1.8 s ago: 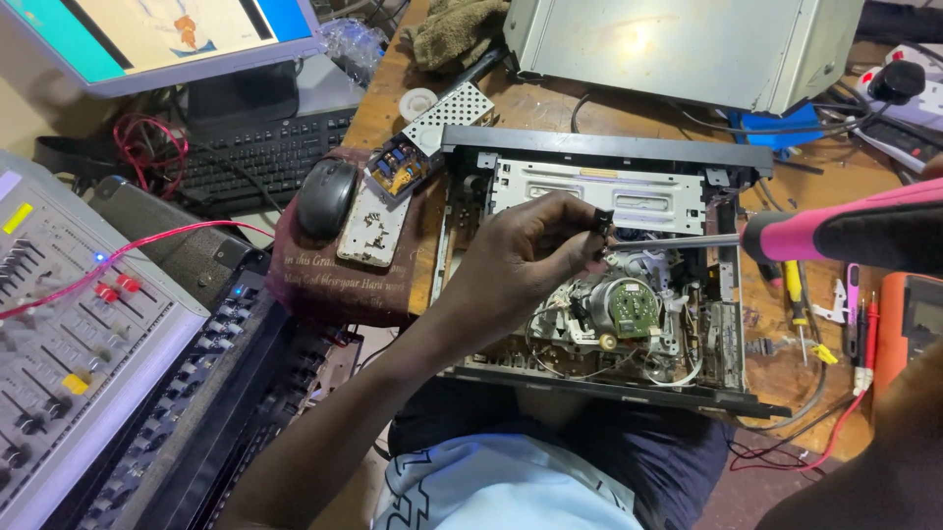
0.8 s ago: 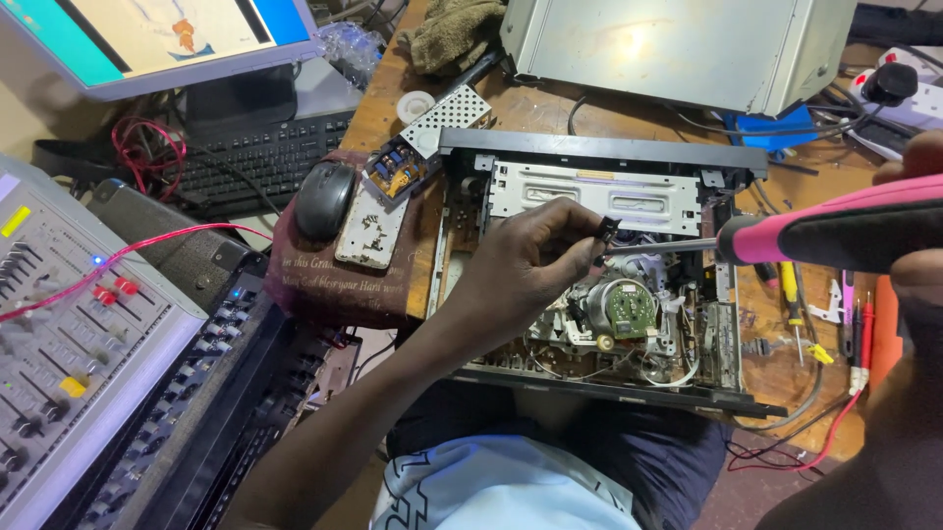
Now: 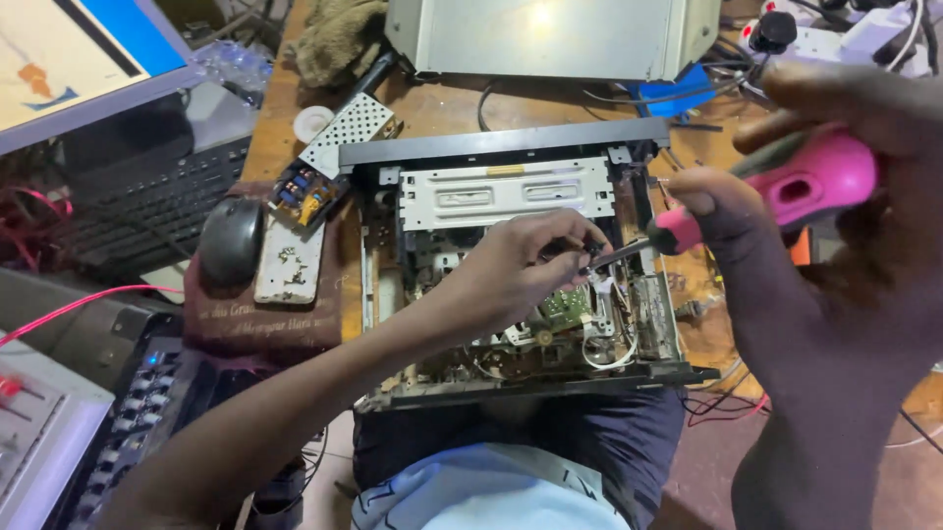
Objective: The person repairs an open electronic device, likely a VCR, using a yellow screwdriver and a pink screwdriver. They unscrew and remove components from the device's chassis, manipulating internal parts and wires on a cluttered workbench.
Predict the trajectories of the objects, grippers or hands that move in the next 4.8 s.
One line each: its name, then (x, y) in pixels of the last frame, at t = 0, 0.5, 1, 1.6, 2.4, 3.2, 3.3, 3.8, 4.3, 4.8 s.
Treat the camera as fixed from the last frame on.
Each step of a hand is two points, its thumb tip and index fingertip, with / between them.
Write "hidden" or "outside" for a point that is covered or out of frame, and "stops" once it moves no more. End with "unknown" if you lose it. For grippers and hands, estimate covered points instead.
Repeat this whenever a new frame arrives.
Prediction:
pink and black screwdriver: (744, 206) (716, 216) (704, 234) (686, 243) (661, 246) (679, 254) (674, 257) (672, 256) (681, 271) (672, 238)
left hand: (584, 261)/(601, 261) (596, 253)/(624, 236) (602, 252)/(613, 252) (594, 243)/(609, 259) (607, 243)/(600, 258) (600, 248)/(612, 249) (589, 251)/(611, 252) (583, 272)/(631, 241) (632, 272)/(641, 228) (614, 275)/(634, 253)
right hand: (684, 174)/(790, 95) (731, 222)/(731, 151) (711, 253)/(720, 185) (673, 266)/(706, 198) (647, 278)/(669, 205) (656, 281)/(672, 226) (652, 287)/(670, 226) (652, 282)/(667, 219) (623, 302)/(707, 265) (593, 228)/(716, 241)

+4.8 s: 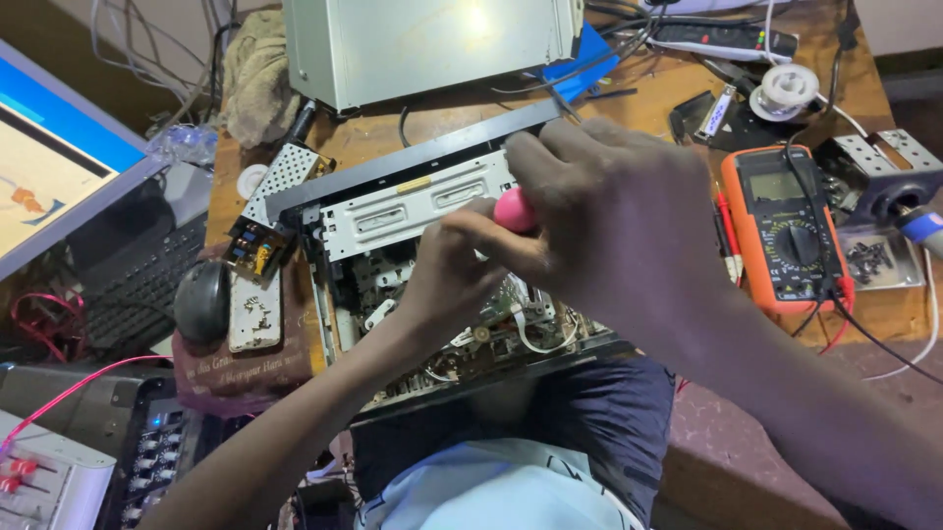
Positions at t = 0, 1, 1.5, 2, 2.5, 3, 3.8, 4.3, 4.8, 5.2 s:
pink and black screwdriver: (514, 212) (499, 212) (482, 218) (450, 195) (477, 198) (479, 198) (470, 212) (490, 233) stops
left hand: (515, 255)/(524, 231) (517, 229)/(522, 231) (503, 244)/(524, 183) (510, 242)/(506, 192) (518, 236)/(511, 195) (518, 237)/(505, 178) (521, 241)/(497, 220) (528, 268)/(531, 217) (520, 261)/(534, 220) (539, 272)/(531, 208)
right hand: (443, 219)/(552, 206) (548, 209)/(469, 201) (534, 226)/(437, 195) (452, 253)/(447, 165) (432, 228)/(465, 176) (469, 227)/(457, 165) (467, 247)/(467, 228) (507, 196)/(477, 223) (483, 277)/(446, 204) (498, 229)/(442, 206)

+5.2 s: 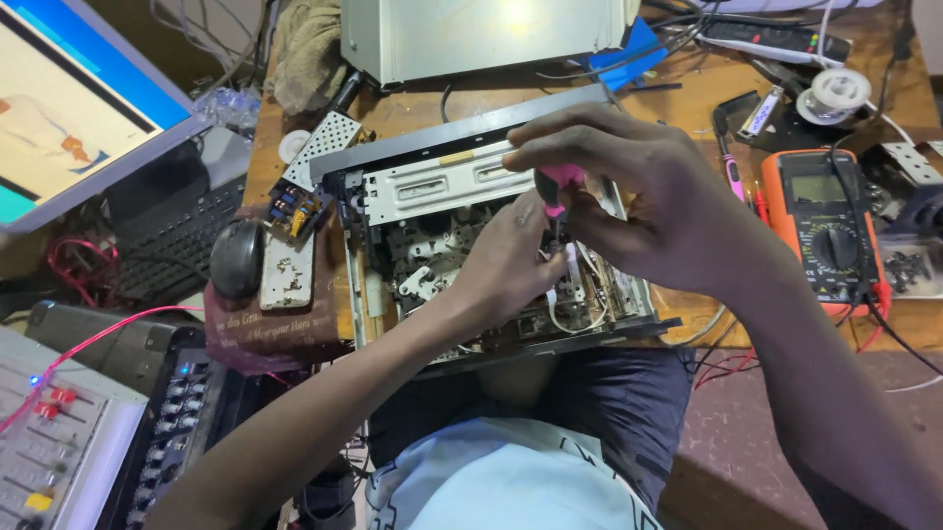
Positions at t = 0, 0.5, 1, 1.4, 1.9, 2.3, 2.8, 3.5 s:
pink and black screwdriver: (554, 191) (549, 188) (540, 189) (538, 183) (541, 181) (542, 174) (544, 180) (531, 178)
left hand: (575, 253)/(572, 190) (578, 236)/(563, 227) (557, 228)/(561, 239) (564, 223)/(574, 194) (577, 234)/(574, 206) (569, 229)/(562, 205) (568, 232)/(559, 176) (535, 242)/(537, 256)
right hand: (554, 195)/(507, 165) (541, 182)/(507, 162) (533, 178)/(494, 151) (534, 169)/(496, 132) (529, 172)/(508, 139) (516, 193)/(508, 144) (514, 180)/(516, 141) (561, 174)/(503, 137)

